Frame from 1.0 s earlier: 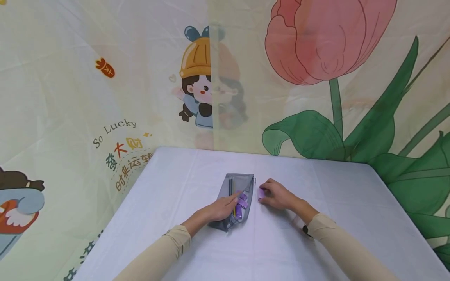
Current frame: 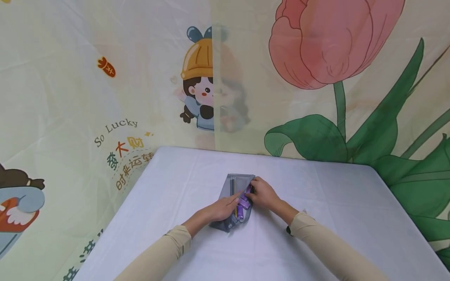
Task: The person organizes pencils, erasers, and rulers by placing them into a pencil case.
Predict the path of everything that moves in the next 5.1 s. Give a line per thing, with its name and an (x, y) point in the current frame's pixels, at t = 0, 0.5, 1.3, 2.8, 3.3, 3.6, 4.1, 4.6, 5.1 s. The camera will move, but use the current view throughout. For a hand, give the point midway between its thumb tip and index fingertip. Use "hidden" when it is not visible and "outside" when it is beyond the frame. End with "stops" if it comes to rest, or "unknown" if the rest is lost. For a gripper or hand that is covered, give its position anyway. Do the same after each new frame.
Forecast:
clear plastic triangle ruler: hidden hidden hidden hidden (303, 221) (301, 222) (303, 223) (306, 231) (301, 227)
right hand: (245, 191) (247, 193) (252, 193) (290, 204) (293, 216) (296, 225) (301, 226) (302, 224) (302, 218)

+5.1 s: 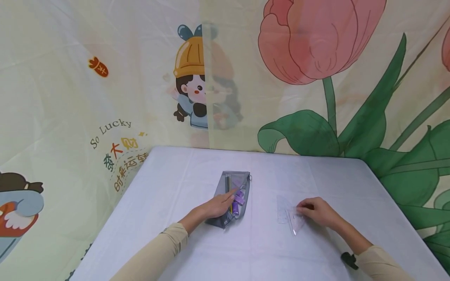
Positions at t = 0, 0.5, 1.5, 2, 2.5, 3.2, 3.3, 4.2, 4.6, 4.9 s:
clear plastic triangle ruler: (295, 221) (285, 208) (246, 196) (239, 196) (235, 196) hidden hidden hidden hidden hidden
right hand: (295, 212) (290, 202) (255, 190) (242, 194) (236, 194) (248, 188) (251, 190) (287, 198) (292, 198) (291, 200)

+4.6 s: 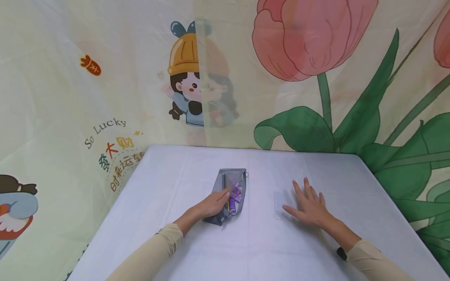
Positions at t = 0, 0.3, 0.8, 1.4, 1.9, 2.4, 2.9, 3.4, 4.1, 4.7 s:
clear plastic protractor: (281, 203) (281, 203) (281, 203) (275, 201) (270, 200) (269, 200) (268, 197) (260, 193) (236, 191) (234, 194)
right hand: (288, 195) (288, 196) (277, 201) (281, 204) (273, 203) (273, 204) (268, 201) (258, 190) (238, 190) (233, 192)

